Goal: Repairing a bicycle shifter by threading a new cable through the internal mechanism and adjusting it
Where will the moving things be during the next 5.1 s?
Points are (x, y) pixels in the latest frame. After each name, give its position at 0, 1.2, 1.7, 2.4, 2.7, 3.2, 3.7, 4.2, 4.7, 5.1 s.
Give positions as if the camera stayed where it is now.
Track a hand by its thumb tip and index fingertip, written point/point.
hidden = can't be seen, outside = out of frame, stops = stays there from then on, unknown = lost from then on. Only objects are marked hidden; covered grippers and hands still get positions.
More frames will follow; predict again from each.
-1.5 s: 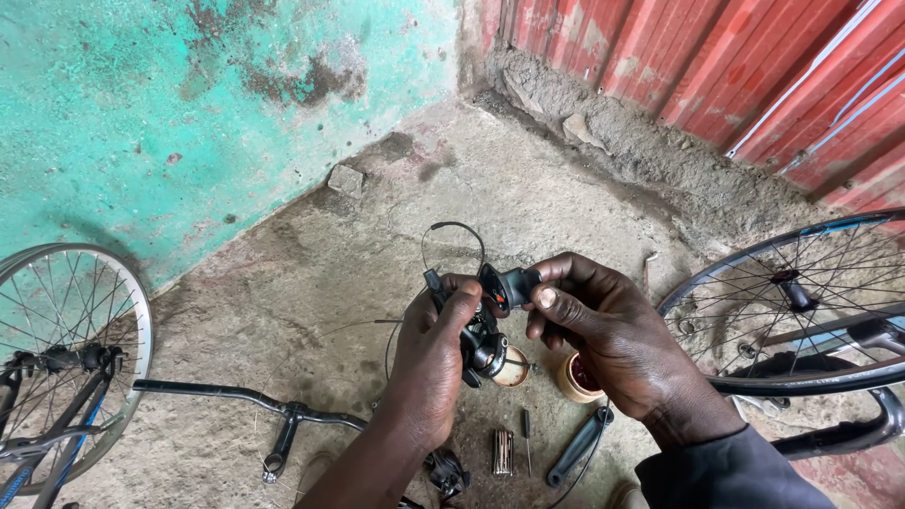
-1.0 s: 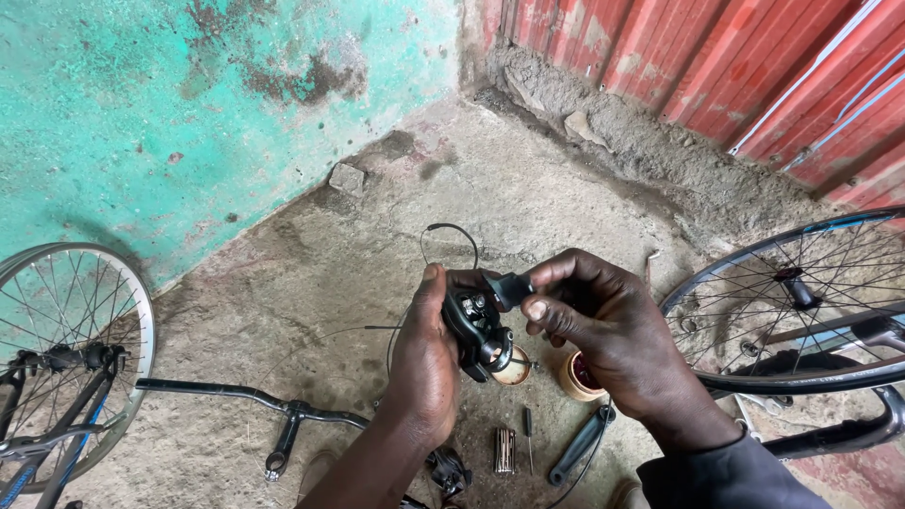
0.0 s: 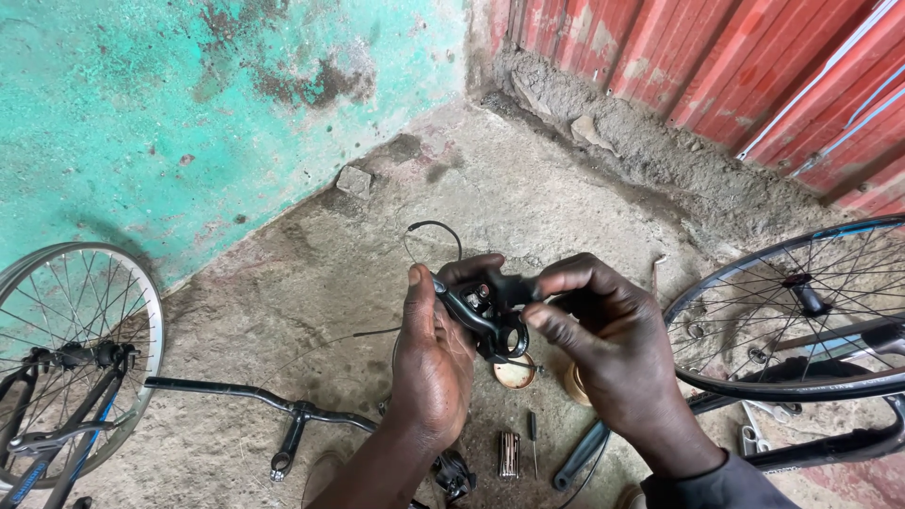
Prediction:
black bicycle shifter body with cable: (488, 320) (494, 325) (494, 319) (501, 335) (500, 335) (493, 334) (493, 340) (494, 342) (488, 327) (485, 330)
black shifter cover with gear indicator: (513, 290) (539, 270) (537, 265) (518, 276) (508, 284) (507, 283) (509, 290) (510, 292) (536, 264) (515, 277)
left hand: (419, 269)/(496, 263) (451, 285)/(501, 282) (459, 303)/(499, 282) (485, 290)/(513, 260) (485, 290)/(513, 272) (483, 289)/(495, 276) (480, 284)/(500, 278) (479, 285)/(491, 287) (426, 266)/(512, 283) (442, 266)/(504, 268)
right hand: (530, 316)/(539, 292) (576, 279)/(557, 270) (562, 288)/(567, 274) (521, 318)/(541, 288) (516, 328)/(527, 305) (516, 324)/(531, 299) (511, 328)/(526, 294) (510, 328)/(520, 290) (536, 293)/(551, 268) (531, 308)/(541, 277)

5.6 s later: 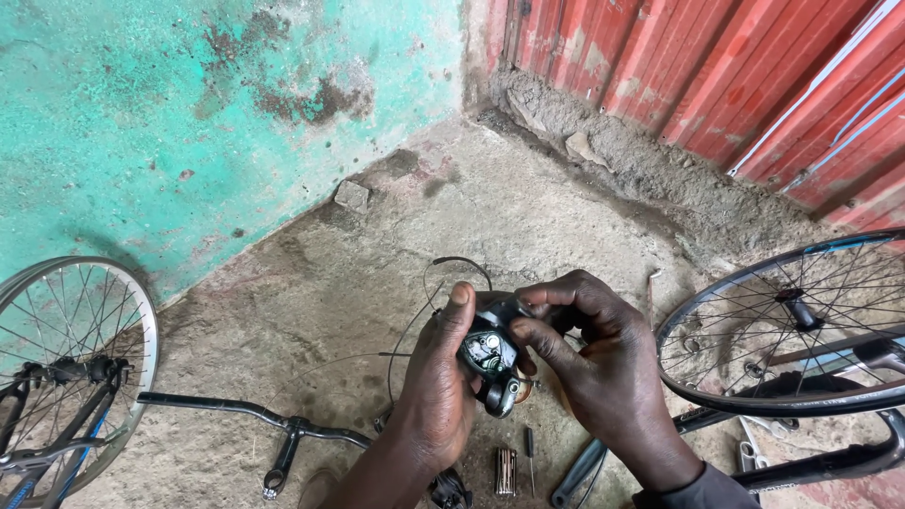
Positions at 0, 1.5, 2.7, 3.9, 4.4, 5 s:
black bicycle shifter body with cable: (489, 356) (456, 341) (455, 350) (464, 347) (454, 356) (453, 358)
black shifter cover with gear indicator: (508, 308) (413, 275) (406, 282) (416, 288) (401, 289) (405, 289)
left hand: (463, 287)/(510, 305) (358, 266)/(424, 273) (357, 264)/(427, 278) (366, 262)/(436, 277) (346, 271)/(416, 280) (352, 268)/(422, 281)
right hand: (516, 323)/(522, 299) (452, 414)/(473, 320) (487, 383)/(469, 331) (507, 410)/(477, 330) (459, 412)/(465, 338) (474, 414)/(471, 342)

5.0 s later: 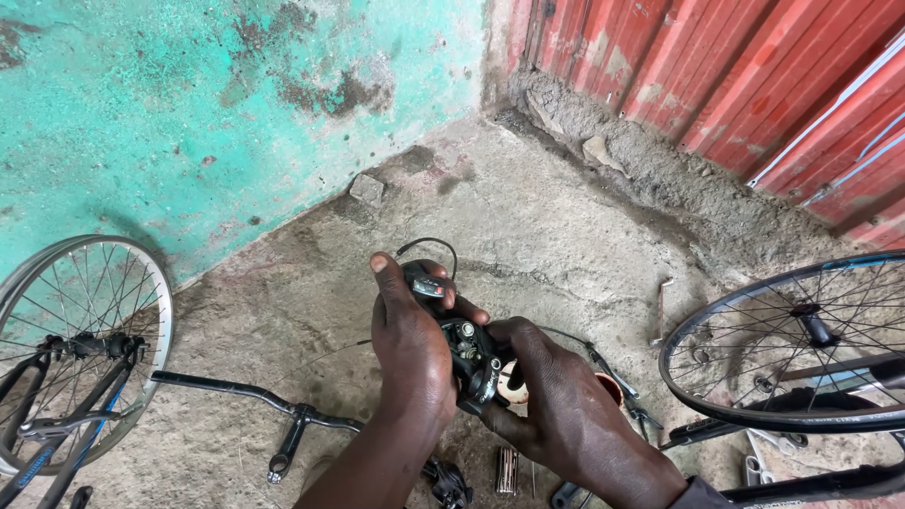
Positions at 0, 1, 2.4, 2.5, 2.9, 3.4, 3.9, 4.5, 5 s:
black bicycle shifter body with cable: (468, 353) (471, 359) (524, 411) (523, 407) (491, 369) (489, 352) (525, 345) (519, 320) (509, 308)
black shifter cover with gear indicator: (424, 283) (423, 283) (532, 294) (537, 297) (539, 290) (522, 288) (554, 273) (553, 272) (561, 269)
left hand: (373, 260)/(441, 276) (369, 258)/(450, 278) (467, 286)/(532, 300) (455, 283)/(526, 299) (398, 282)/(461, 277) (392, 275)/(449, 266) (513, 303)/(521, 297) (507, 337)/(489, 293) (501, 333)/(477, 287)
right hand: (486, 411)/(486, 339) (499, 384)/(485, 356) (559, 312)/(550, 299) (570, 309)/(547, 305) (576, 304)/(565, 304) (552, 311)/(542, 309) (586, 298)/(563, 289) (581, 302)/(578, 283) (592, 294)/(576, 276)

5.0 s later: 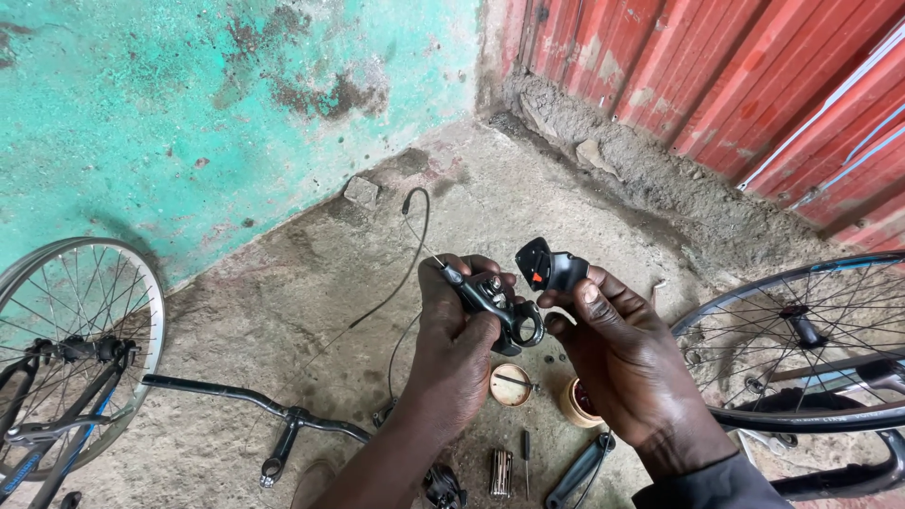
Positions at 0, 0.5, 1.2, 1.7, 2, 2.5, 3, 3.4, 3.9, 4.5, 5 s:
black shifter cover with gear indicator: (550, 267) (541, 272) (533, 279) (516, 293) (523, 292) (545, 269) (538, 273) (520, 291) (510, 300) stops
left hand: (491, 331)/(467, 285) (489, 335)/(467, 285) (482, 333)/(463, 282) (493, 306)/(464, 283) (490, 321)/(465, 283) (491, 314)/(475, 276) (492, 318)/(467, 279) (491, 318)/(465, 278) (487, 332)/(467, 280) (490, 334)/(473, 283) (489, 341)/(471, 283)
right hand: (581, 292)/(565, 274) (573, 293)/(555, 287) (560, 307)/(555, 283) (530, 319)/(538, 298) (538, 319)/(544, 296) (576, 295)/(565, 283) (570, 294)/(552, 285) (536, 321)/(543, 295) (519, 329)/(528, 306) (518, 330)/(529, 304) (512, 334)/(524, 305)

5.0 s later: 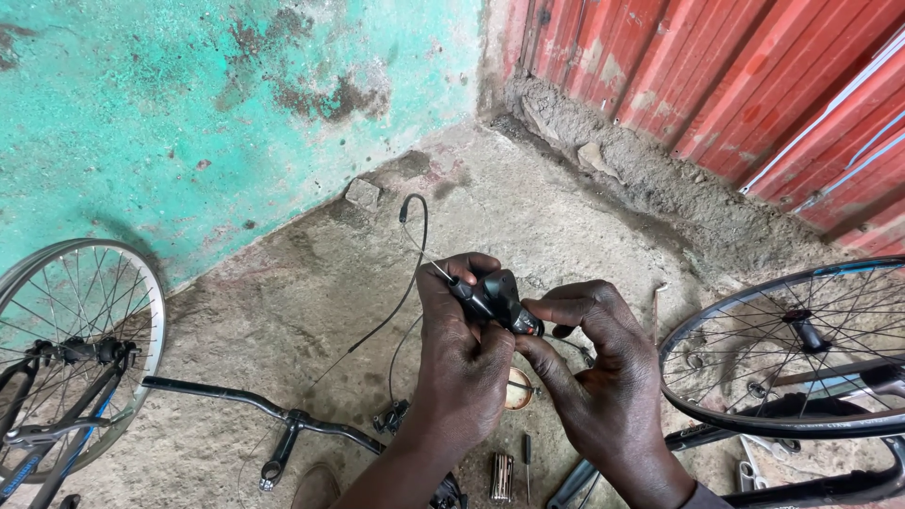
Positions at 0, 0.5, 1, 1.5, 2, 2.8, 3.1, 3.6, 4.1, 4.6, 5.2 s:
black bicycle shifter body with cable: (485, 305) (482, 307) (492, 309) (500, 318) (499, 325) (516, 348) (513, 348) (511, 350) (505, 349) (500, 351) (514, 345)
black shifter cover with gear indicator: (512, 304) (509, 305) (517, 313) (525, 323) (520, 308) (540, 326) (539, 326) (528, 319) (506, 304) (502, 303) (522, 321)
left hand: (491, 346)/(474, 288) (492, 337)/(469, 287) (493, 329)/(498, 280) (494, 338)/(513, 291) (482, 306)/(501, 280) (509, 303)/(531, 292) (505, 298)/(534, 291) (510, 309)/(534, 315) (499, 320)/(552, 311) (495, 316)/(557, 312) (507, 298)/(543, 286)
right hand: (515, 340)/(527, 311) (512, 344)/(523, 318) (521, 343)/(533, 328) (520, 352)/(518, 303) (512, 357)/(528, 292) (552, 345)/(525, 306) (550, 348)/(527, 314) (538, 347)/(513, 300) (551, 328)/(521, 314) (551, 338)/(524, 317) (551, 331)/(533, 304)

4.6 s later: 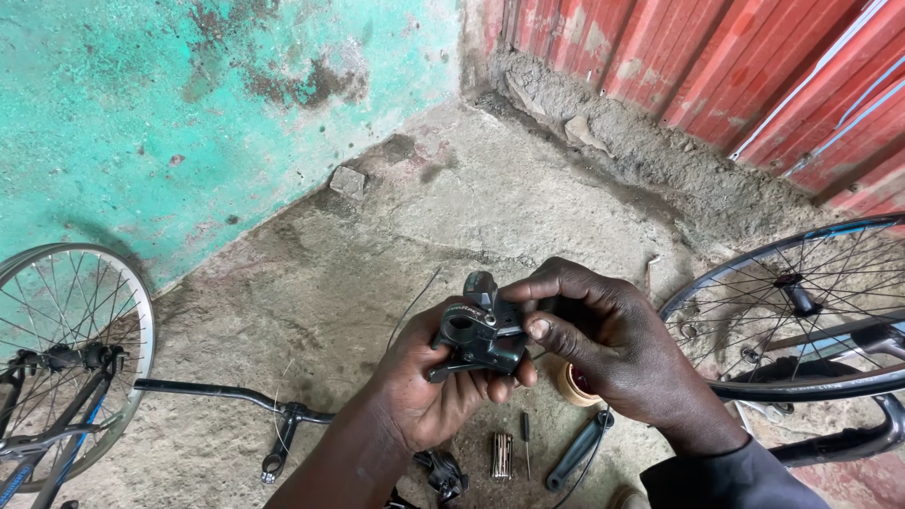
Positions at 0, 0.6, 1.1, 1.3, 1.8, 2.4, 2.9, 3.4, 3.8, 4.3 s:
black bicycle shifter body with cable: (481, 339) (493, 333) (476, 310) (481, 327) (489, 341) (482, 340) (462, 314) (474, 324) (468, 315) (475, 309)
black shifter cover with gear indicator: (481, 290) (501, 307) (457, 275) (469, 287) (477, 301) (474, 296) (474, 297) (494, 322) (485, 309) (480, 306)
left hand: (475, 303)/(540, 295) (484, 284)/(523, 270) (466, 285)/(504, 269) (483, 308)/(521, 291) (491, 305)/(525, 323) (481, 304)/(522, 300) (439, 274)/(453, 255) (434, 279)/(450, 247) (437, 270)/(431, 246) (438, 276)/(457, 236)
right hand: (530, 324)/(504, 303) (530, 317)/(510, 290) (500, 345)/(507, 260) (502, 372)/(504, 278) (502, 399)/(477, 293) (497, 384)/(512, 332) (497, 344)/(485, 312) (521, 326)/(497, 311) (473, 363)/(476, 301) (478, 347)/(482, 294)

